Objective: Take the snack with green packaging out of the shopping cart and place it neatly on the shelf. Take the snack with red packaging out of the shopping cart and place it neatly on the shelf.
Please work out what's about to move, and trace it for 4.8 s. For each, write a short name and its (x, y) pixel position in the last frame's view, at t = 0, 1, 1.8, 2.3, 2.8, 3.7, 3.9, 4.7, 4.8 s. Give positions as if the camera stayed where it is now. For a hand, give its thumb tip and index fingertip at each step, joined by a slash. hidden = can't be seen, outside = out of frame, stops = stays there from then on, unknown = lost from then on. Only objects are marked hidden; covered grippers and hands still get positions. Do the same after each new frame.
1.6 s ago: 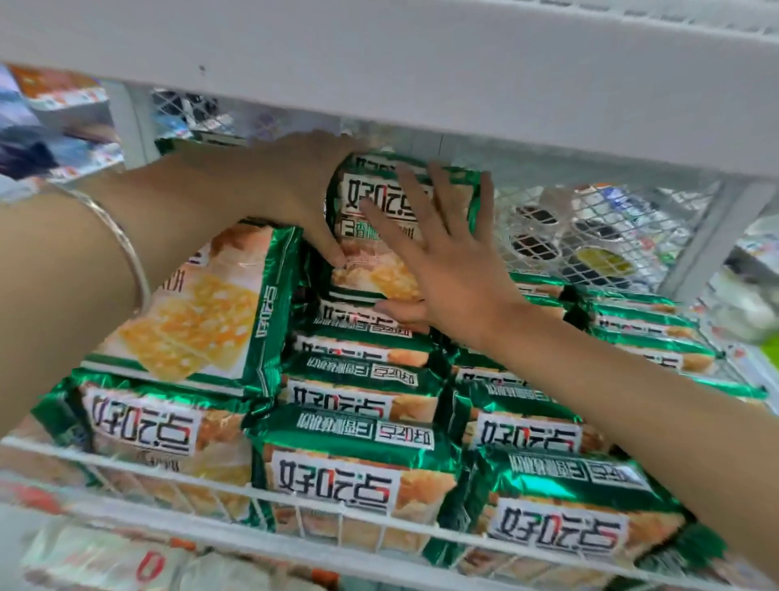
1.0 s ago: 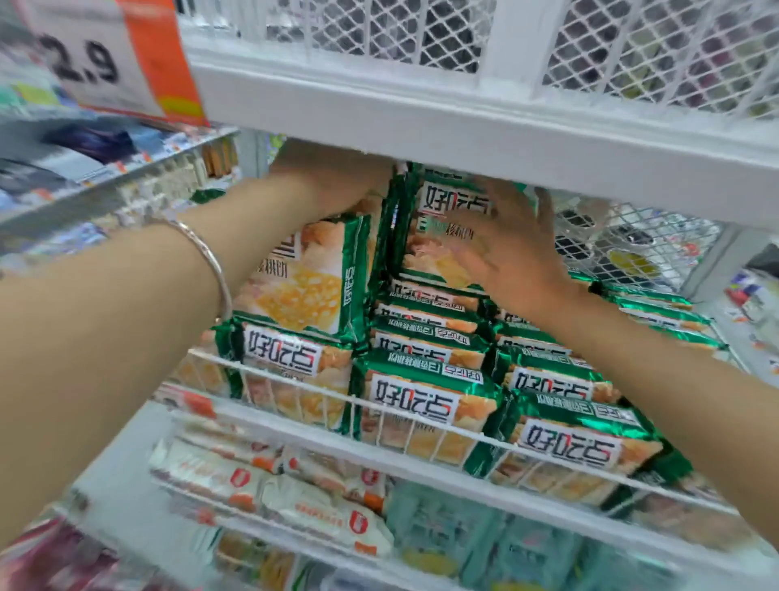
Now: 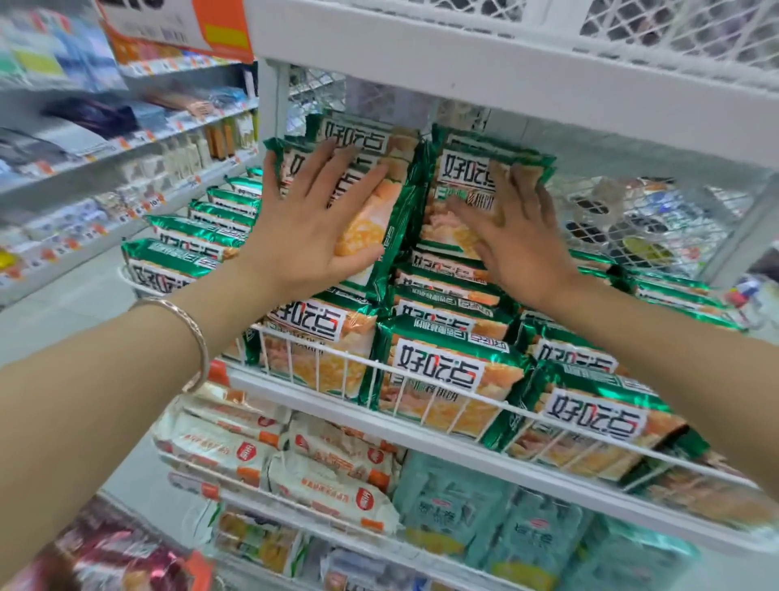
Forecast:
green cracker pack: (478, 207) hidden hidden hidden hidden (452, 172) stops
left hand: (381, 243)/(379, 165) outside outside outside outside unknown
right hand: (477, 240)/(451, 190) outside outside outside outside unknown

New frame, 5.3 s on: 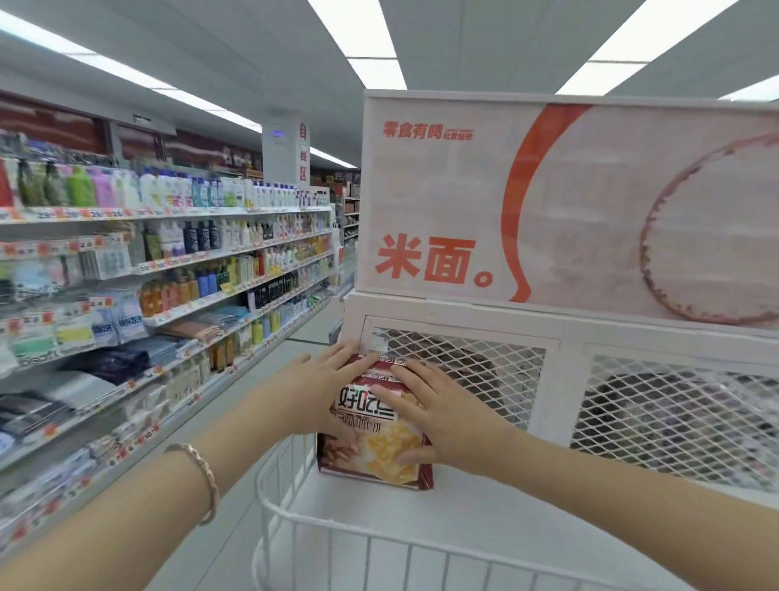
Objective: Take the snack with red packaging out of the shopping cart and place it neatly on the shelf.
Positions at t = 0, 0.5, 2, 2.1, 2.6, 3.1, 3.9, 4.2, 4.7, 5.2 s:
first stack of red cracker packs: (376, 426) (381, 400) stops
second stack of red cracker packs: hidden hidden outside outside hidden hidden outside outside (389, 429) (356, 465)
left hand: (359, 435)/(379, 347) (179, 456)/(169, 414) outside outside unknown
right hand: (393, 455)/(380, 386) (283, 443)/(289, 372) outside outside outside outside unknown

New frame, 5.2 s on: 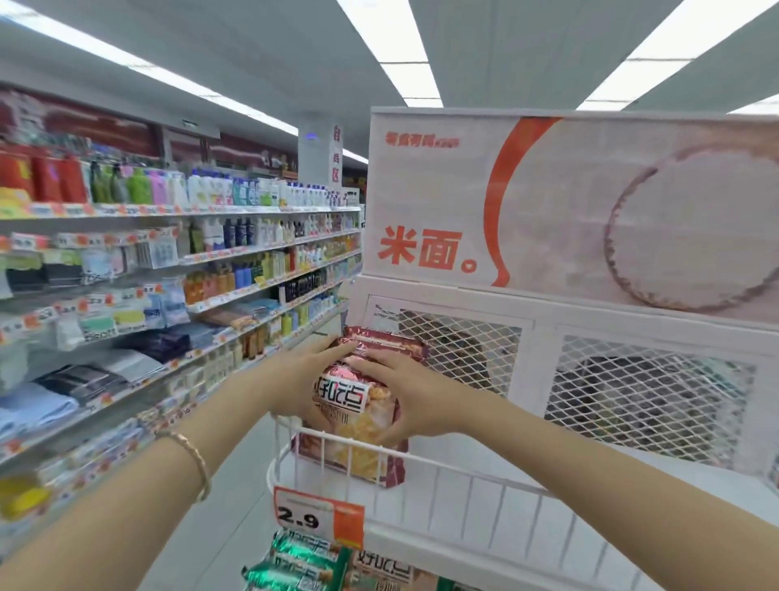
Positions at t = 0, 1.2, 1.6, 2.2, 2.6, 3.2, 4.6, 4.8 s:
second stack of red cracker packs: (353, 414) (342, 436) stops
third stack of red cracker packs: hidden outside outside outside outside outside (353, 405) (365, 398)
red cracker pack: hidden outside outside outside outside outside (417, 368) (480, 351)
left hand: (334, 433)/(357, 338) outside outside outside outside outside (342, 377)/(340, 311) (331, 401)/(348, 312)
right hand: (368, 442)/(350, 356) outside outside outside outside outside (418, 350)/(418, 358) (481, 333)/(478, 339)

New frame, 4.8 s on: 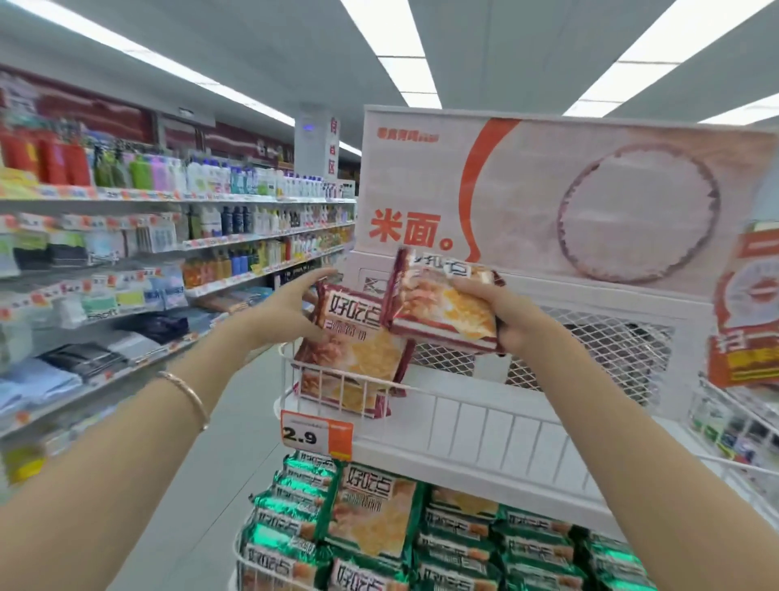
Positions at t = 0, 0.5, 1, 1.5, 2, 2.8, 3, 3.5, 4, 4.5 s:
third stack of red cracker packs: (355, 341) (347, 380) stops
red cracker pack: (444, 301) (482, 317) (476, 333) (449, 355) (434, 353) (439, 360) stops
left hand: (328, 344)/(343, 276) (384, 363)/(403, 334) (436, 314)/(428, 266) (428, 332)/(446, 316) (437, 349)/(429, 316) (283, 312)/(278, 299) (122, 401)/(118, 389) outside outside outside
right hand: (448, 290)/(447, 298) (477, 304)/(486, 312) (489, 307)/(494, 314) (467, 346)/(482, 329) (439, 389)/(423, 344) (390, 317)/(380, 299) (259, 372)/(255, 361) outside outside outside

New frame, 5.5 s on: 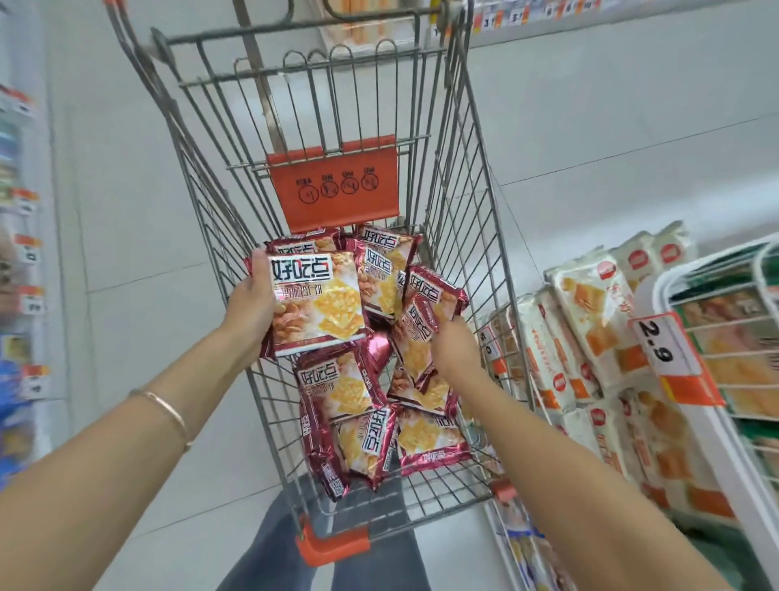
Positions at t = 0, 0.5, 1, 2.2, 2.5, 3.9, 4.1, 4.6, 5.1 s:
fourth stack of red cracker packs: (313, 301) (393, 251) (528, 139) hidden hidden hidden hidden hidden hidden
left hand: (255, 250)/(295, 283) (308, 158)/(334, 207) (548, 63)/(491, 139) unknown
right hand: (451, 340)/(442, 323) (446, 201)/(456, 187) (601, 65)/(566, 125) unknown

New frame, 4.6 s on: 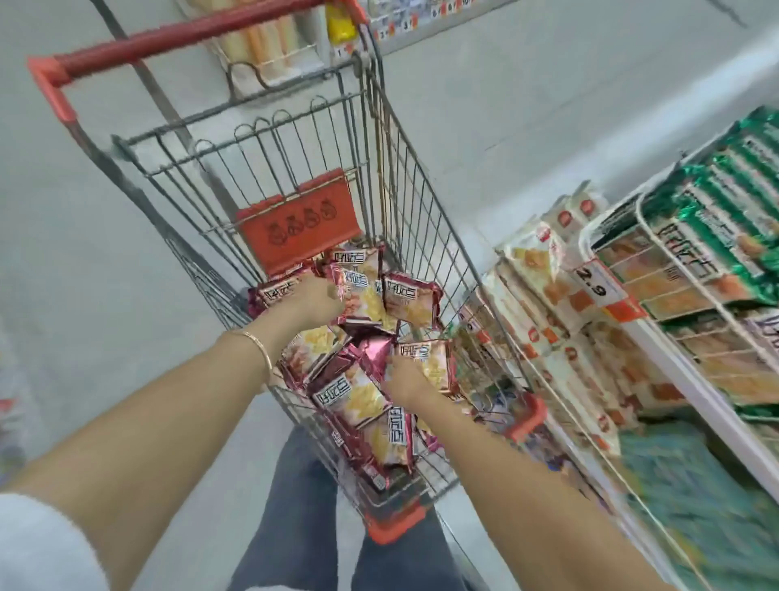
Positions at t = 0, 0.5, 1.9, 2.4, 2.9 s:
fifth stack of red cracker packs: (349, 396) (350, 392) (352, 273) (448, 251) hidden
left hand: (337, 309)/(329, 326) (344, 292)/(349, 296) (363, 231)/(348, 242) (444, 225)/(434, 260) unknown
right hand: (384, 387)/(392, 368) (369, 398)/(384, 376) (402, 373)/(419, 356) (478, 211)/(492, 206) unknown

